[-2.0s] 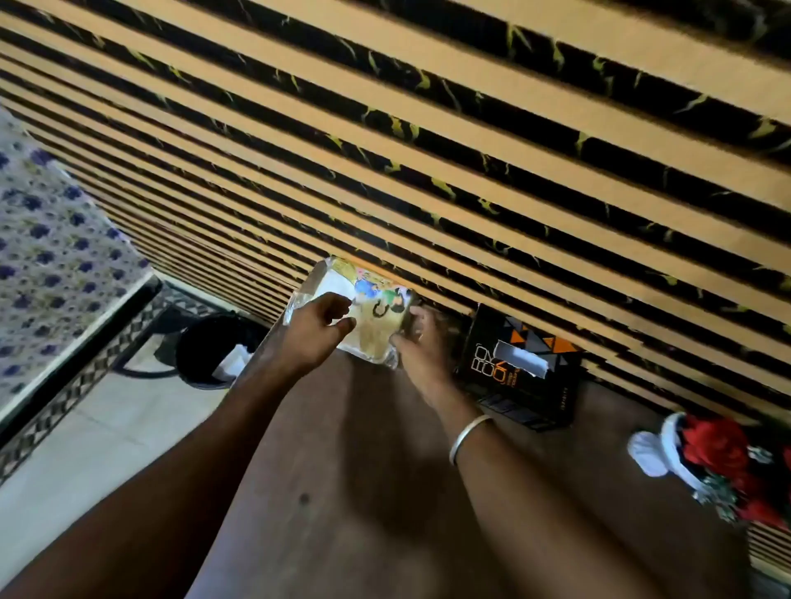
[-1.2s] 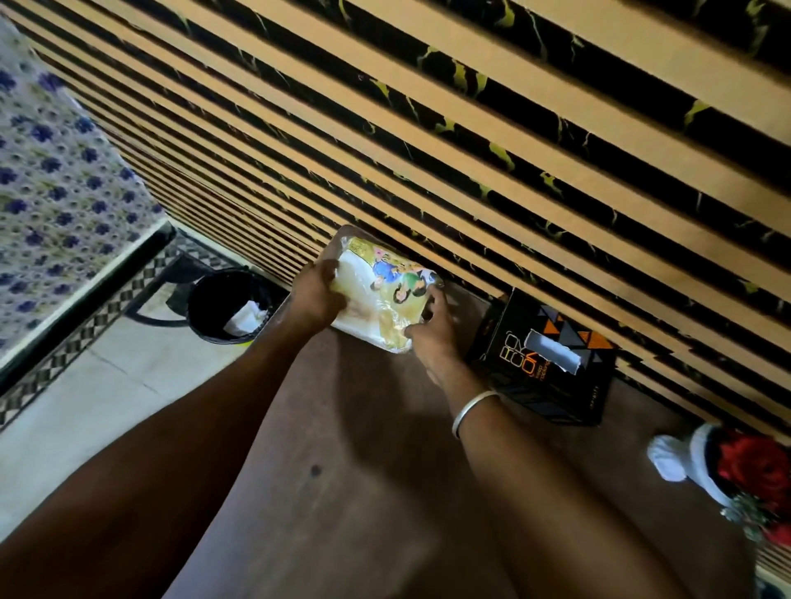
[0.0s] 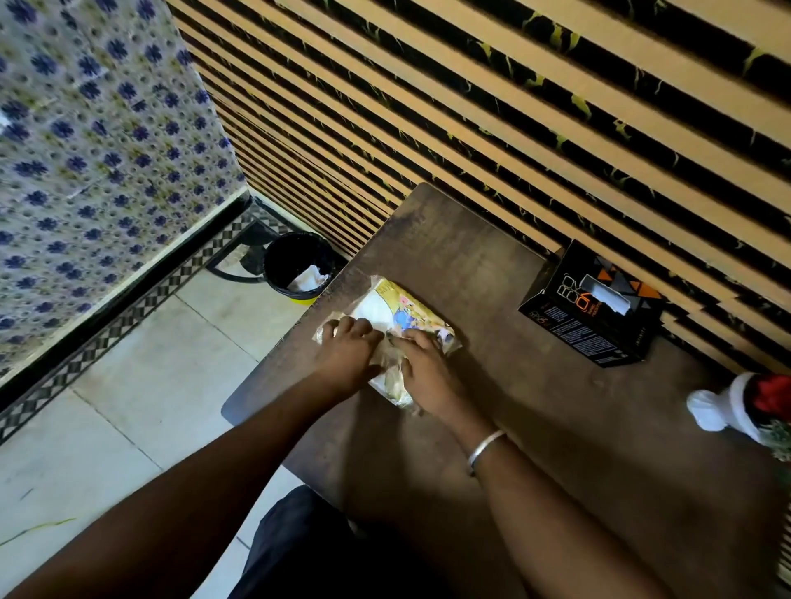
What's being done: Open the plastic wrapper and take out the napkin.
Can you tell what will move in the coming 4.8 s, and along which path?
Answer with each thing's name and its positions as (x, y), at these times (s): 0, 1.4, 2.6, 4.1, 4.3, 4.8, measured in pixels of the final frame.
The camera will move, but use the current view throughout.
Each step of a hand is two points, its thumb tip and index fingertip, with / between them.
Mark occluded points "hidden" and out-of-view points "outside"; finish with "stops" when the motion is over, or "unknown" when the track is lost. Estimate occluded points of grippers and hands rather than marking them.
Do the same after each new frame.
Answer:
clear and yellow plastic wrapper: (391, 333) (376, 347) (373, 354) stops
stack of white napkins with orange border: (391, 333) (376, 346) (376, 354) stops
left hand: (385, 368)/(379, 336) (322, 412)/(322, 412) (362, 421)/(363, 425) (357, 404)/(344, 415) (321, 411)/(340, 422) (351, 418)/(354, 413)
right hand: (407, 363)/(394, 340) (360, 425)/(367, 421) (369, 414)/(372, 407) (374, 406)/(379, 406) (380, 390)/(385, 390) (371, 397)/(381, 396)

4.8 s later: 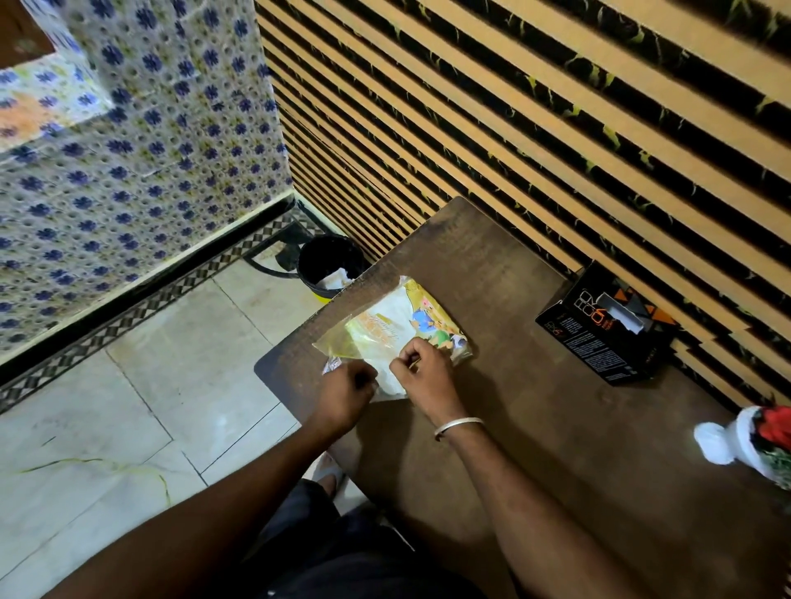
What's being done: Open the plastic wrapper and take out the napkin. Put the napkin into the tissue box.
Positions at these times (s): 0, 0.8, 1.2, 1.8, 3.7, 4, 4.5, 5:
clear and yellow plastic wrapper: (393, 333) (385, 344) (406, 324) (421, 335) (438, 277) stops
stack of white napkins with orange border: (398, 332) (389, 344) (411, 325) (407, 337) (426, 349) (427, 350) (425, 354) (417, 370)
left hand: (372, 387)/(374, 383) (370, 374)/(371, 373) (380, 364)/(391, 359) (388, 338)/(390, 324) (399, 369)/(402, 344) (401, 366)/(402, 345) (403, 365)/(403, 349) (390, 350)/(382, 337)
right hand: (394, 365)/(403, 365) (402, 331)/(419, 330) (433, 318)/(430, 309) (457, 318)/(462, 308) (432, 366)/(429, 392) (435, 375)/(437, 388) (428, 386)/(451, 375) (443, 377)/(447, 386)

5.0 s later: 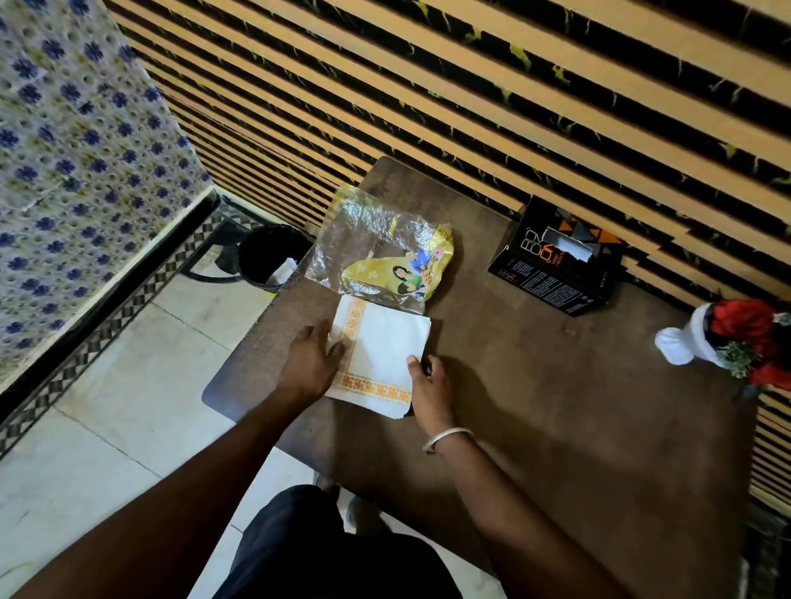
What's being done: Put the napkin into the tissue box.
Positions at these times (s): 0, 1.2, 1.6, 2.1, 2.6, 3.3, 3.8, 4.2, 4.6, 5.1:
black tissue box with orange triangles: (556, 256) (556, 256) (565, 255) (568, 251) (597, 357) (586, 417) (582, 416) stops
left hand: (342, 343)/(333, 330) (454, 299)/(437, 270) (537, 257)/(527, 239) (545, 244)/(545, 232) (548, 376)/(546, 347) (518, 433)/(515, 384) (507, 424)/(515, 389) (506, 422)/(521, 393) (470, 402)/(471, 399) (491, 392)/(491, 382)
right hand: (404, 356)/(412, 362) (518, 351)/(524, 335) (615, 297)/(617, 308) (601, 283)/(603, 276) (635, 415)/(656, 400) (620, 474)/(669, 476) (511, 431)/(561, 334) (510, 432)/(550, 336) (511, 431)/(549, 337) (512, 432)/(530, 353)

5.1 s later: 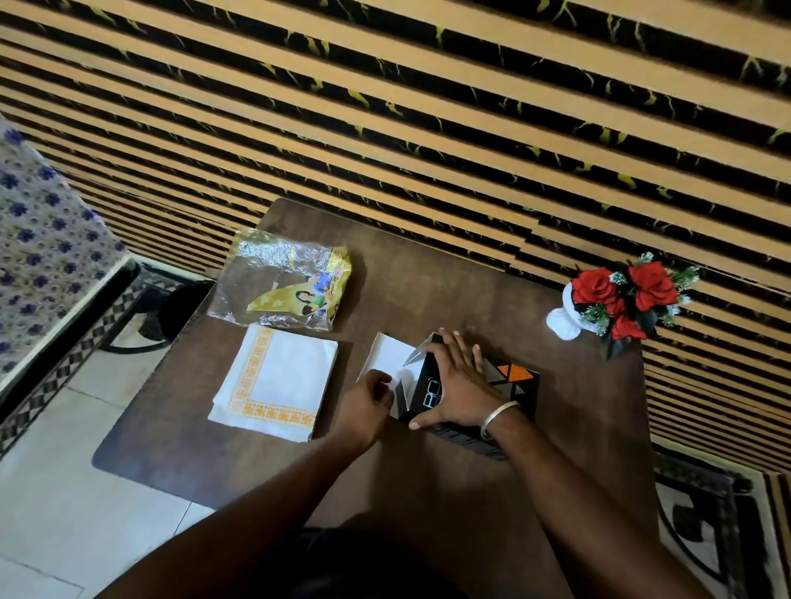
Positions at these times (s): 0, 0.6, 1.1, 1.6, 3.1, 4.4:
left hand: (391, 391)/(392, 382) (394, 395)/(386, 404) (415, 421)/(384, 381) (341, 355)/(313, 323) (265, 398)/(268, 377) (274, 383)/(278, 378)
right hand: (412, 425)/(421, 347) (411, 374)/(433, 323) (406, 397)/(437, 327) (414, 420)/(434, 327) (410, 423)/(430, 330) (409, 429)/(427, 335)

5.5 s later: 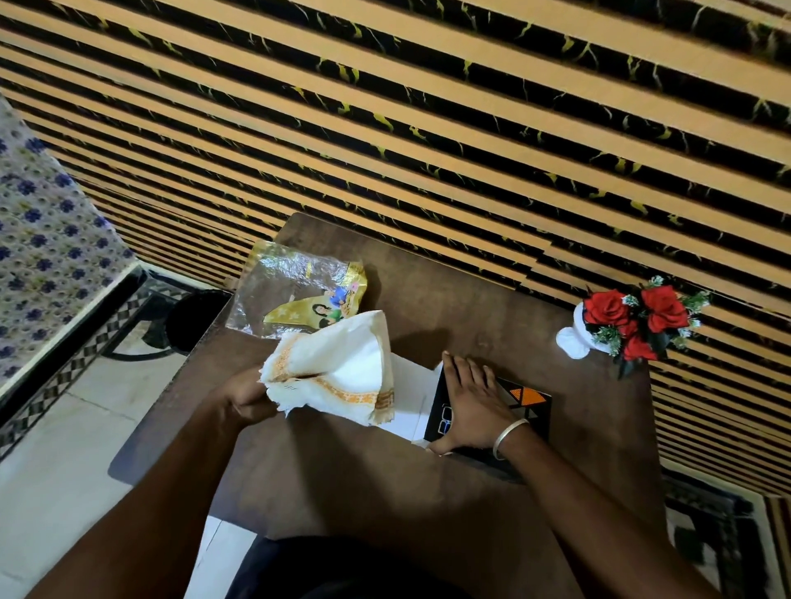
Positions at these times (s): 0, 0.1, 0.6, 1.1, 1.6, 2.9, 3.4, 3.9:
stack of white napkins with orange border: (336, 368) (360, 366) (394, 381) (397, 396) (402, 394) (408, 409) (421, 411) (429, 429)
black tissue box with orange triangles: (489, 414) (490, 416) (502, 426) (496, 429) (498, 429) (499, 434) (496, 435) (495, 443)
left hand: (295, 392)/(296, 386) (317, 386)/(327, 380) (364, 402)/(360, 385) (366, 390)/(378, 388) (374, 378)/(385, 379) (390, 394)/(395, 395) (418, 424)/(429, 418) (429, 438)/(447, 434)
right hand: (427, 447)/(444, 351) (427, 451)/(445, 354) (438, 455)/(460, 357) (433, 456)/(458, 359) (430, 458)/(458, 359) (435, 471)/(456, 367) (429, 470)/(455, 364) (430, 481)/(448, 377)

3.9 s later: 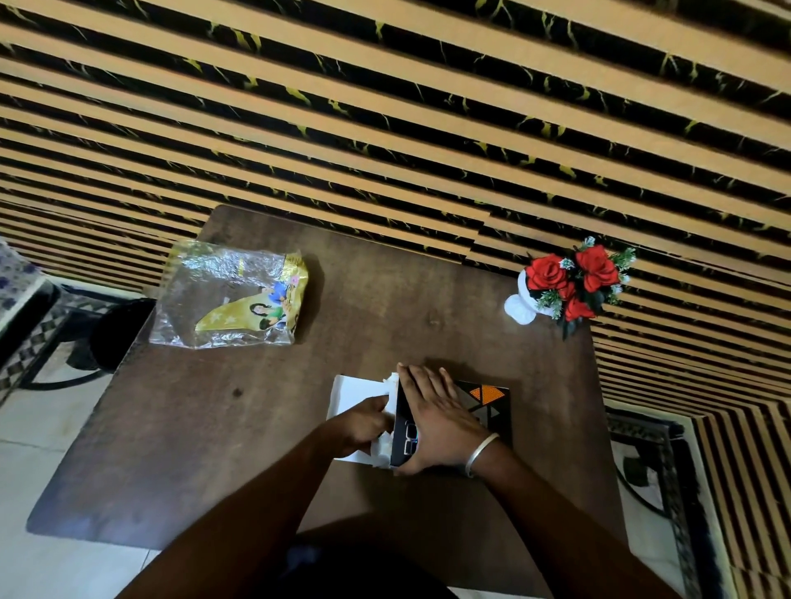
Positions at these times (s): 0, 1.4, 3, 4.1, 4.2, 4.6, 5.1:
left hand: (389, 427)/(406, 420) (386, 432)/(383, 421) unknown

